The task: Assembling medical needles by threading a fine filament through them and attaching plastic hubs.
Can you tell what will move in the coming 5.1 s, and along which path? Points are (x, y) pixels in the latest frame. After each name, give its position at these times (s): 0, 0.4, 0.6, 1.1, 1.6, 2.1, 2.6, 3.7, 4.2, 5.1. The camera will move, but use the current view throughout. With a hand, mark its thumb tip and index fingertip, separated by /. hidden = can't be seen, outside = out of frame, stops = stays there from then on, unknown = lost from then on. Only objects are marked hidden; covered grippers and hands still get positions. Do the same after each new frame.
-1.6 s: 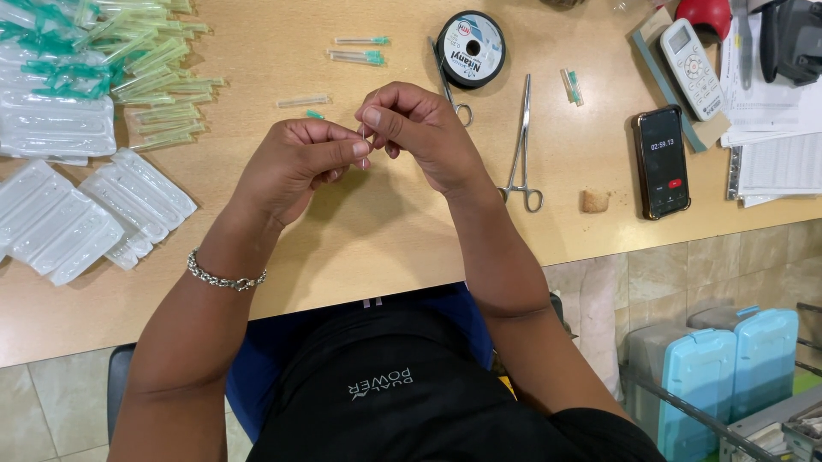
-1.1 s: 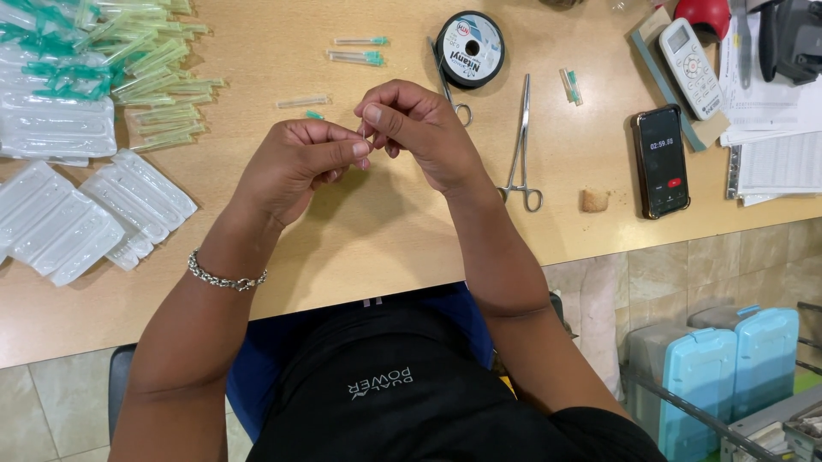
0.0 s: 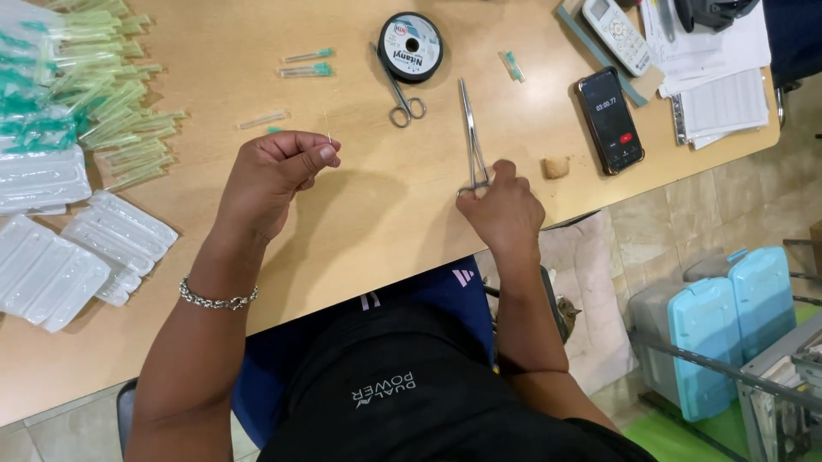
long steel forceps: (473, 141) (469, 149) (467, 149) (378, 213) (371, 198) (371, 195) (371, 196) (371, 211) (372, 197) (367, 192)
thin needle with fine filament: (331, 140) (331, 143) (333, 142) (330, 136) (354, 161) (359, 166) (359, 167) (323, 137) (349, 160) (351, 168)
left hand: (337, 148)/(333, 145) (333, 145)/(329, 140) (334, 145)/(330, 141) (339, 145)/(334, 141) (354, 170)/(352, 164) (354, 176)/(356, 168) (350, 176)/(356, 166) (329, 145)/(328, 138) (351, 168)/(345, 159) (350, 174)/(348, 163)
right hand: (469, 197)/(497, 170) (476, 204)/(499, 182) (478, 205)/(497, 187) (424, 278)/(384, 275) (438, 254)/(367, 264) (441, 252)/(373, 264) (395, 254)/(384, 270) (434, 269)/(369, 284) (452, 243)/(375, 273) (433, 240)/(384, 269)

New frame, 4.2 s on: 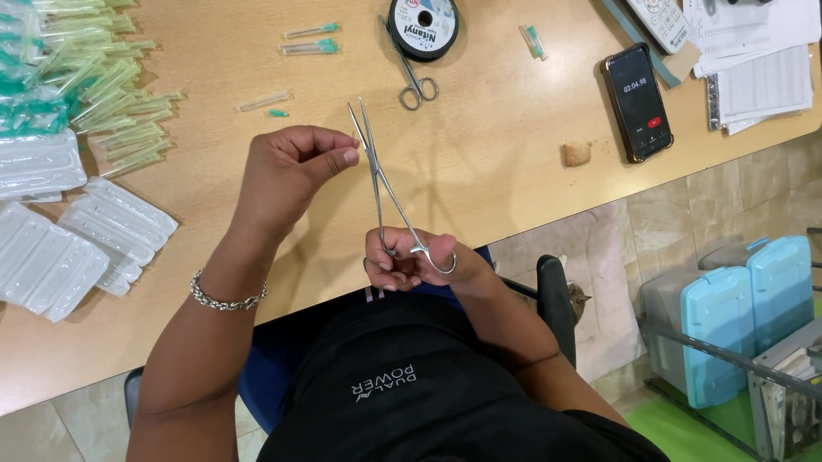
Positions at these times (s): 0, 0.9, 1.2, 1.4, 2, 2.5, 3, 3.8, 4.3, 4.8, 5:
long steel forceps: (381, 186) (376, 182) (377, 181) (379, 177) (389, 202) (390, 203) (391, 207) (389, 210) (390, 212) (394, 212) (432, 197)
thin needle with fine filament: (357, 144) (359, 153) (358, 152) (358, 147) (341, 144) (344, 150) (343, 154) (343, 156) (344, 159) (348, 160) hidden
left hand: (359, 153)/(352, 142) (358, 160)/(356, 147) (357, 158)/(354, 145) (356, 159)/(354, 145) (340, 153)/(337, 136) (340, 162)/(339, 143) (348, 166)/(344, 145) (346, 168)/(344, 147) (344, 170)/(342, 150) (348, 172)/(348, 152) (332, 157)/(332, 133)
right hand: (466, 235)/(383, 264) (445, 232)/(393, 260) (427, 229)/(399, 257) (445, 224)/(385, 256) (410, 288)/(422, 267) (407, 282)/(426, 267) (406, 283)/(426, 269) (401, 288)/(426, 268) (403, 290)/(428, 273) (405, 297)/(427, 270) (429, 282)/(447, 248)

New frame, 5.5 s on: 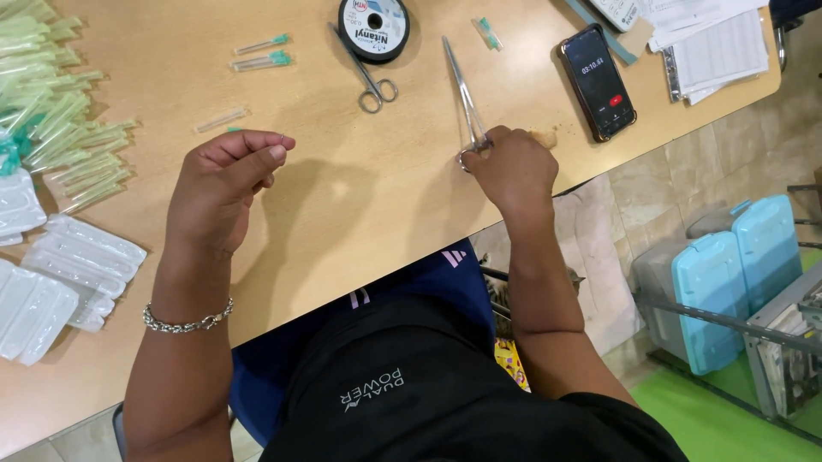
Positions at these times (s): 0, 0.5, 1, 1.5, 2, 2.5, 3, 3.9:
thin needle with fine filament: hidden hidden (291, 142) (289, 141) (286, 135) (291, 143) (305, 157) (305, 152)
left hand: (287, 153)/(283, 140) (287, 153)/(287, 140) (297, 149)/(292, 141) (293, 150)/(293, 143) (282, 144)/(284, 135) (295, 155)/(300, 142) (301, 169)/(309, 149) (300, 165)/(306, 146)
right hand: (465, 158)/(489, 144) (275, 125)/(244, 127) (283, 116)/(286, 117) (280, 109)/(287, 116) (275, 115)/(280, 118) (280, 121)/(277, 127) (279, 116)/(281, 119) (283, 111)/(284, 114)

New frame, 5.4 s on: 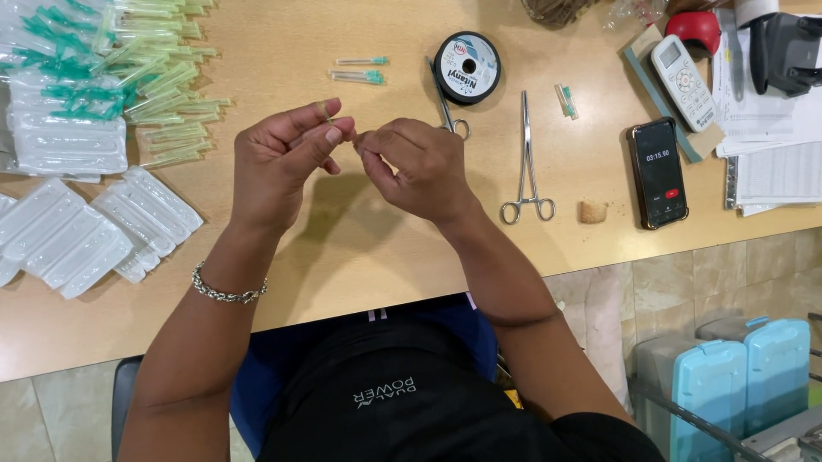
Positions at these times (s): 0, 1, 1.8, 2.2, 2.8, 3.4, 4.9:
thin needle with fine filament: (330, 118) (348, 129) (356, 148) (362, 174) (365, 167) (362, 143) (345, 151)
left hand: (341, 134)/(336, 103) (348, 142)/(348, 121) (362, 168)/(338, 135) (362, 195)/(350, 144) (358, 183)/(347, 131) (353, 151)/(332, 125) (357, 161)/(341, 136)
right hand: (360, 141)/(360, 147) (366, 143)/(361, 144) (381, 153)/(372, 129) (367, 197)/(351, 157) (365, 167)/(369, 166) (351, 180)/(358, 131) (360, 178)/(336, 145)

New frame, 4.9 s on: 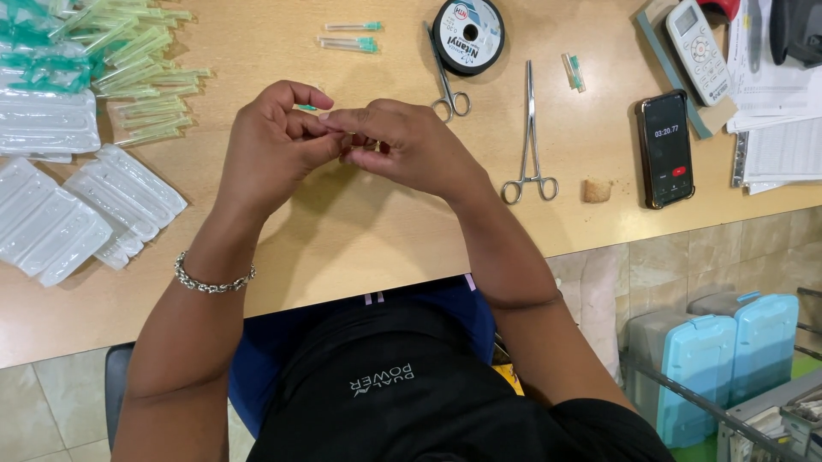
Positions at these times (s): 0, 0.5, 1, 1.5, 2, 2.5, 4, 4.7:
thin needle with fine filament: (337, 127) (340, 133) (373, 96) (366, 101) (363, 104) (359, 105) (354, 106) (350, 126)
clear plastic needle cap: (278, 96) (278, 96) (278, 96) (293, 90) (338, 106) (343, 105) (343, 110) (346, 127)
left hand: (349, 138)/(332, 110) (335, 137)/(326, 112) (244, 70)/(242, 69) (265, 82)/(272, 84) (296, 109)/(340, 92) (305, 107)/(344, 92) (331, 121)/(351, 103) (345, 129)/(344, 137)
right hand: (353, 157)/(327, 120) (345, 137)/(341, 131) (386, 93)/(382, 97) (381, 96)/(374, 100) (376, 97)/(373, 103) (372, 97)/(372, 102) (364, 110)/(356, 89) (350, 138)/(349, 120)

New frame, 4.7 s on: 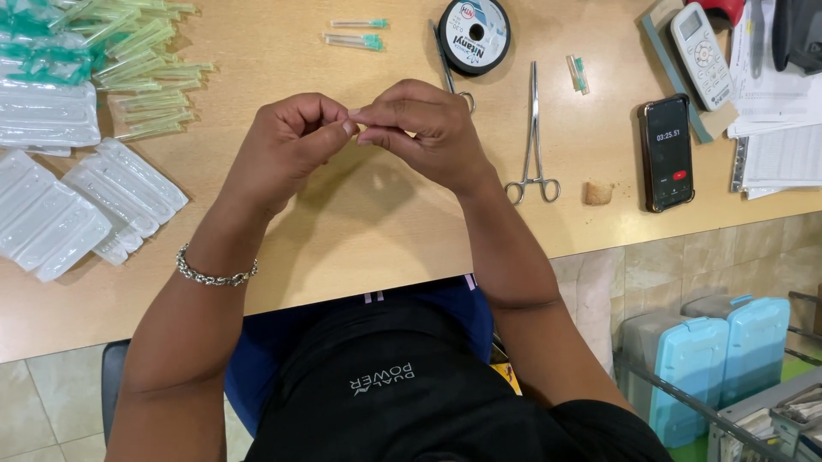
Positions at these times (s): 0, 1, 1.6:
left hand: (351, 127)/(349, 135) (353, 123)/(352, 120) (343, 108)/(358, 113)
right hand: (356, 137)/(355, 118) (357, 120)/(361, 117) (355, 110)/(352, 108)

